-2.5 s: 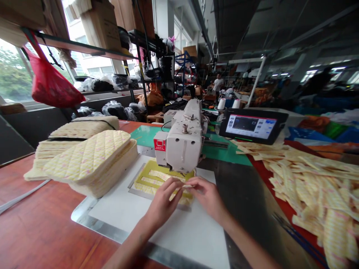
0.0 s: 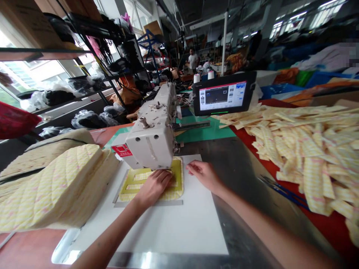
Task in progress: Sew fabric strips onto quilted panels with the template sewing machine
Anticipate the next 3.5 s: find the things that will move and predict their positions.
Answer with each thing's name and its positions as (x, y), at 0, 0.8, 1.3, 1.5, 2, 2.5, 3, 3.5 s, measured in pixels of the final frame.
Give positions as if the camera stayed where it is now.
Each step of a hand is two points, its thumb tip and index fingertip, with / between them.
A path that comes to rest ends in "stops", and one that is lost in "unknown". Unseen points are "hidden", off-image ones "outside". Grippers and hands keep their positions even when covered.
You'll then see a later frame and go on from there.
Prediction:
yellow quilted panel: (148, 184) (149, 187) (149, 187) (149, 188) (152, 185) (148, 186) (152, 187) (156, 186)
left hand: (172, 183)/(173, 178) (160, 182)/(172, 177) (159, 181)/(167, 177) (159, 181)/(167, 178) (163, 177)/(170, 175) (156, 179)/(164, 177) (163, 182)/(170, 180) (150, 226)/(158, 217)
right hand: (186, 166)/(187, 171) (173, 186)/(170, 179) (177, 181)/(173, 181) (178, 181)/(171, 179) (183, 179)/(174, 176) (178, 181)/(170, 180) (185, 184)/(176, 182) (192, 183)/(187, 187)

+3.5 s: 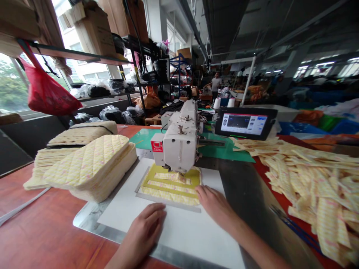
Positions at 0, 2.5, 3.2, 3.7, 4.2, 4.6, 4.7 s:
yellow quilted panel: (170, 186) outside stops
yellow quilted panel: (87, 158) (96, 151) (155, 174) (200, 191) stops
left hand: (162, 219)/(170, 213) (97, 159)/(94, 165) unknown

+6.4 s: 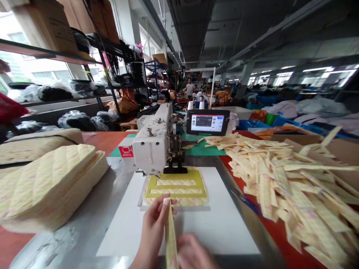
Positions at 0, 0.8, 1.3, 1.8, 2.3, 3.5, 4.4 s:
yellow fabric strip: (171, 235) (188, 243) (191, 249) (189, 244) (181, 182) (179, 181) (181, 178)
left hand: (171, 199)/(172, 195) (185, 214)/(183, 216) (186, 218)/(182, 219) (181, 215)/(171, 221) (169, 220)/(168, 218) (155, 191)/(160, 185) (159, 191)/(162, 190)

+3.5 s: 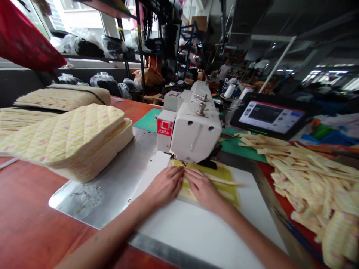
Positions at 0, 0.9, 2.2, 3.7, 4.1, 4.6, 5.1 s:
yellow quilted panel: (205, 185) (209, 181) (167, 173) (167, 173) (167, 173) (163, 169) (162, 170)
yellow fabric strip: (210, 177) (214, 175) (209, 176) (181, 171) (176, 167) (172, 160) (171, 159)
left hand: (182, 180)/(187, 174) (184, 180)/(186, 178) (181, 217)/(186, 208) (188, 186)/(194, 185) (192, 181)/(191, 181) (184, 178)/(184, 178) (185, 177)/(186, 176)
right hand: (190, 179)/(179, 170) (198, 178)/(189, 172) (231, 182)/(218, 178) (190, 185)/(187, 182) (194, 181)/(190, 180) (199, 179)/(195, 178) (199, 180)/(194, 179)

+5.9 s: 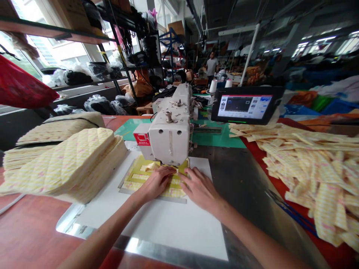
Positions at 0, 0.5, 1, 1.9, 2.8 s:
left hand: (169, 176)/(178, 174) (168, 177)/(179, 174) (168, 180)/(175, 175) (166, 178)/(172, 175) (164, 204)/(163, 207)
right hand: (182, 183)/(177, 176) (183, 182)/(177, 179) (187, 182)/(179, 178) (184, 183)/(176, 179) (199, 176)/(198, 176)

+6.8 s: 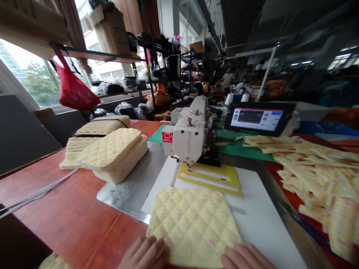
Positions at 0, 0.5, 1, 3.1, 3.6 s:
yellow quilted panel: (194, 224) (207, 181) (205, 181) (211, 180) (211, 180)
yellow fabric strip: hidden hidden hidden (203, 218) (218, 237)
right hand: (233, 263)/(217, 256) (240, 205)/(224, 196) (237, 209)/(223, 199) unknown

